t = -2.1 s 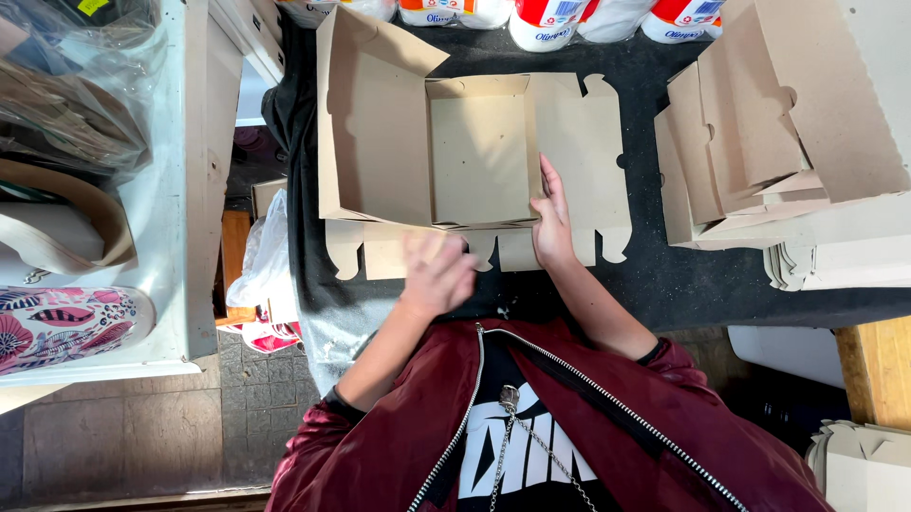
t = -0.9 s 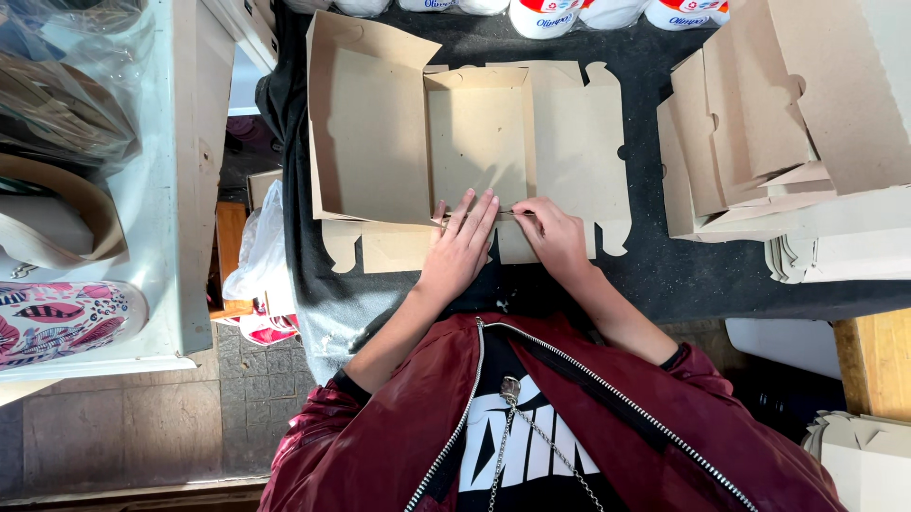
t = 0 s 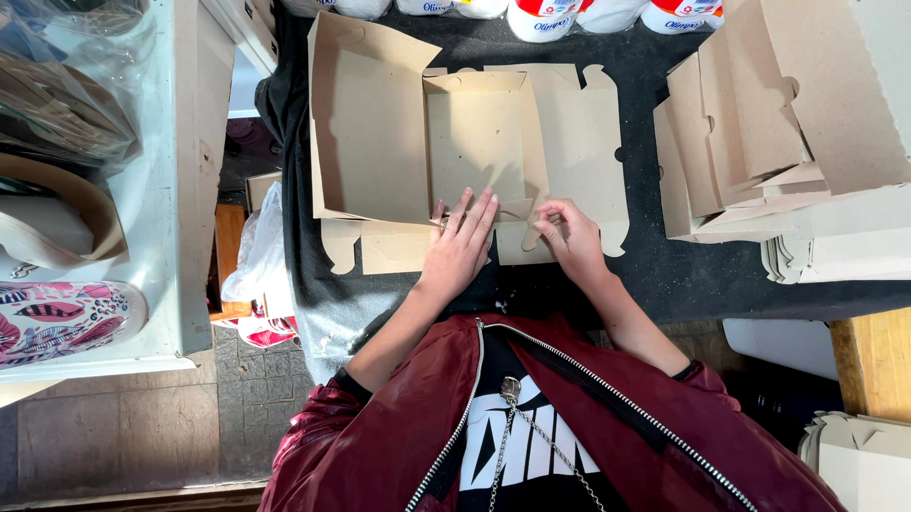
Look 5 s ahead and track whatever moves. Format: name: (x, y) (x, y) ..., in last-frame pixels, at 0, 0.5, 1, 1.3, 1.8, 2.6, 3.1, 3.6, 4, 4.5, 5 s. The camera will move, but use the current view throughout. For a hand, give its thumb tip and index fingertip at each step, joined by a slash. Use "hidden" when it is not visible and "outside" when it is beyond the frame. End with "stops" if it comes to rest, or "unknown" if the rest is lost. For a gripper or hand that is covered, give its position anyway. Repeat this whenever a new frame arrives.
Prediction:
brown cardboard clamshell box: (424, 131) (425, 130) (423, 132) (423, 133) (422, 133) (493, 134) (487, 134) (489, 134) (490, 136) (494, 132) (470, 179)
left hand: (485, 241)/(496, 199) (449, 236)/(458, 219) (445, 221)/(454, 212) (446, 218)/(454, 219) (439, 218)/(443, 230) (431, 215)/(431, 214) (409, 221)/(410, 219) (407, 221)/(416, 221) (398, 222)/(413, 224) (364, 223)/(354, 183) (407, 193)/(366, 124)
right hand: (534, 218)/(539, 210) (530, 214)/(528, 210) (486, 212)/(501, 215) (478, 209)/(502, 214) (485, 209)/(509, 214) (575, 200)/(594, 213) (471, 224)/(465, 206) (470, 210)/(461, 207) (473, 210)/(466, 205) (484, 207)/(477, 204) (583, 197)/(572, 208)

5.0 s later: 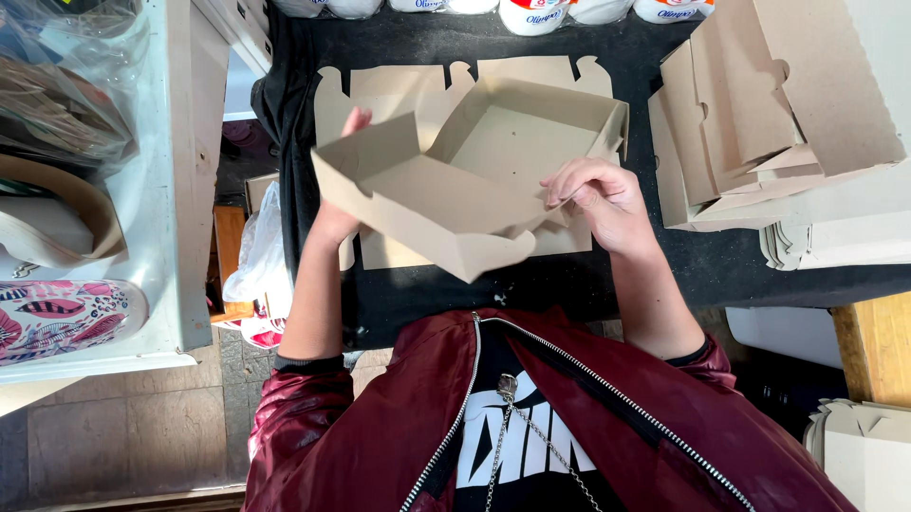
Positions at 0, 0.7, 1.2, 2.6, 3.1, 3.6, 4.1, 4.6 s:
brown cardboard clamshell box: (463, 174) (397, 123) (422, 129) (427, 138) (488, 126) (482, 117) (486, 112) (506, 126)
left hand: (401, 189)/(359, 123) (447, 180)/(444, 178) (471, 204)/(468, 207) (402, 217)/(389, 211) (453, 198)/(446, 201) (447, 199)/(444, 202) (448, 191)/(443, 198) (408, 198)/(406, 199)
right hand: (573, 187)/(563, 199) (574, 175)/(566, 145) (537, 190)/(540, 155) (615, 182)/(587, 185) (602, 219)/(600, 215) (471, 209)/(466, 205) (474, 198)/(480, 191) (513, 222)/(511, 218)

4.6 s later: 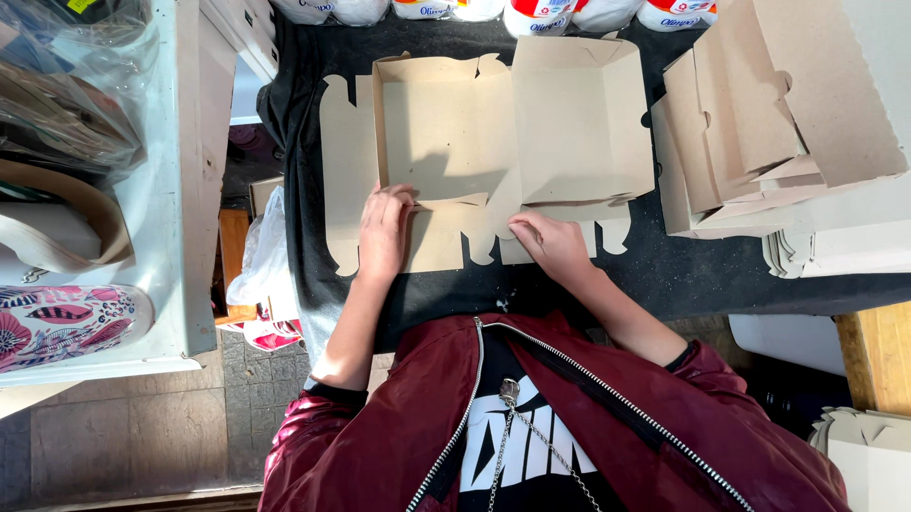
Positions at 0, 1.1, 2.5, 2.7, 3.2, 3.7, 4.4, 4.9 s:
brown cardboard clamshell box: (510, 131) (509, 133) (474, 146) (467, 152) (476, 167) stops
left hand: (411, 202)/(409, 203) (354, 213)/(370, 213) (356, 186)/(345, 191) (347, 183)/(342, 196) (379, 212)/(359, 210) (370, 206)/(347, 206) (312, 119)/(324, 128) (343, 111)/(325, 67)
right hand: (516, 226)/(513, 222) (458, 220)/(450, 219) (608, 174)/(628, 152) (596, 180)/(618, 161) (592, 220)/(634, 194) (594, 210)/(641, 174) (463, 209)/(476, 153) (456, 222)/(467, 161)

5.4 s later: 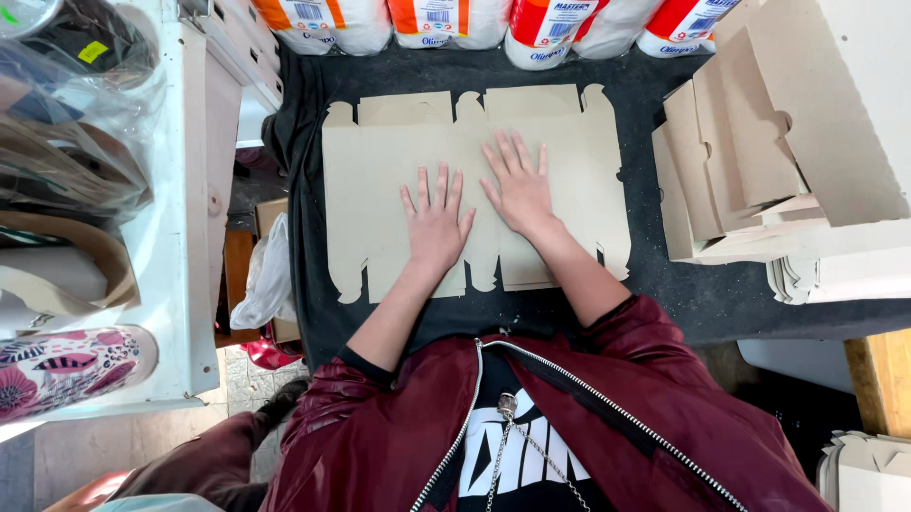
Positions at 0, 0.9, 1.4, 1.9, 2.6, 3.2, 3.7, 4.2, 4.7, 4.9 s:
brown cardboard clamshell box: (837, 114) (837, 114) (837, 114) (688, 171) (508, 241) (468, 188) (474, 191) (485, 191) (460, 193) (462, 188)
left hand: (473, 207)/(460, 172) (491, 283)/(495, 248) (494, 283)/(495, 245) (492, 283)/(494, 245) (420, 279)/(366, 189) (469, 261)/(437, 241) (472, 294)/(462, 247) (500, 295)/(504, 275) (403, 261)/(381, 242) (327, 244)/(328, 233)
right hand: (481, 178)/(482, 145) (571, 276)/(591, 243) unknown

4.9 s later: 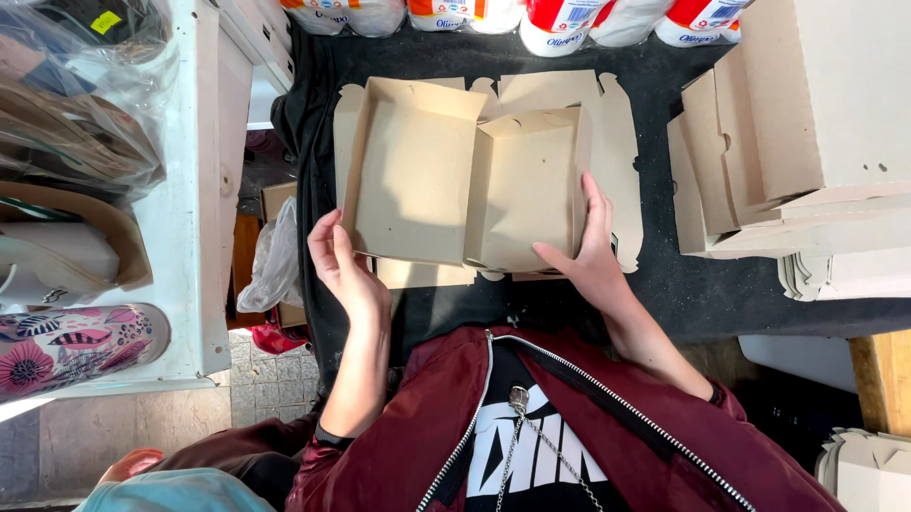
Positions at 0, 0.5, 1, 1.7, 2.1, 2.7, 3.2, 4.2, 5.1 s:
brown cardboard clamshell box: (470, 178) (445, 161) (435, 160) (435, 161) (437, 163) (444, 158) (441, 161) (503, 157) (513, 149)
left hand: (333, 231)/(334, 221) (330, 234)/(323, 212) (496, 266)/(512, 243) (506, 268)/(510, 229) (505, 268)/(508, 228) (457, 254)/(467, 240) (463, 238)/(464, 241) (427, 237)/(403, 244) (423, 229)/(430, 227)
right hand: (541, 246)/(587, 173) (548, 225)/(568, 165) (541, 237)/(543, 216) (523, 231)/(521, 220) (550, 232)/(555, 221) (542, 238)/(548, 238) (491, 232)/(505, 234) (563, 230)/(570, 242) (492, 217)/(494, 230)

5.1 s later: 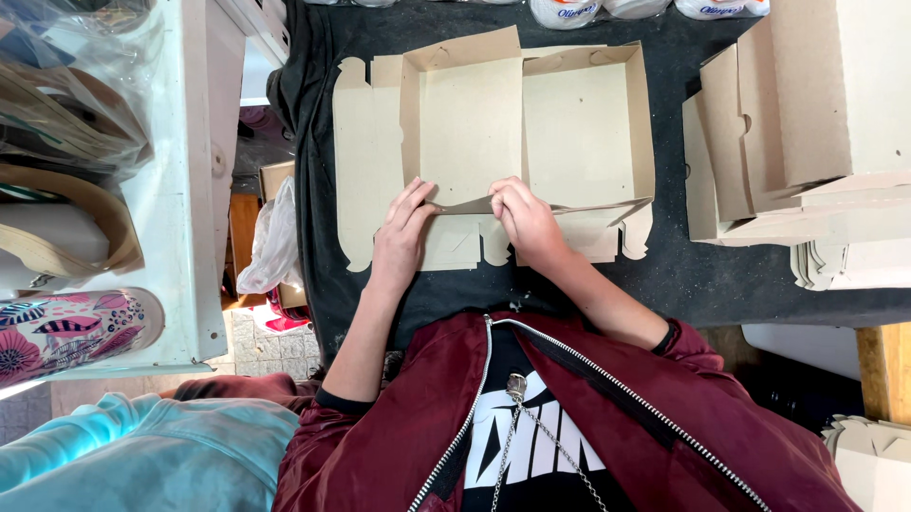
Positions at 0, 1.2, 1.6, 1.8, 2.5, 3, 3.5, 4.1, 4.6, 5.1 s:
brown cardboard clamshell box: (522, 128) (547, 178) (440, 134) (446, 132) (443, 139) (449, 135) (448, 138) (507, 122) (508, 120) (526, 120)
left hand: (428, 211)/(434, 210) (427, 194)/(407, 186) (475, 225)/(471, 210) (485, 213)/(476, 215) (490, 209)/(483, 213) (501, 213)/(492, 215) (470, 226)/(452, 187) (460, 211)/(455, 216) (467, 210)/(463, 213) (450, 197)/(451, 193)
right hand: (499, 200)/(501, 214) (704, 126)/(719, 101) (583, 217)/(587, 199) (548, 252)/(545, 238) (526, 228)/(525, 223) (545, 225)/(544, 223) (600, 210)/(607, 209) (578, 258)/(583, 242) (502, 207)/(500, 200) (515, 209)/(520, 205)

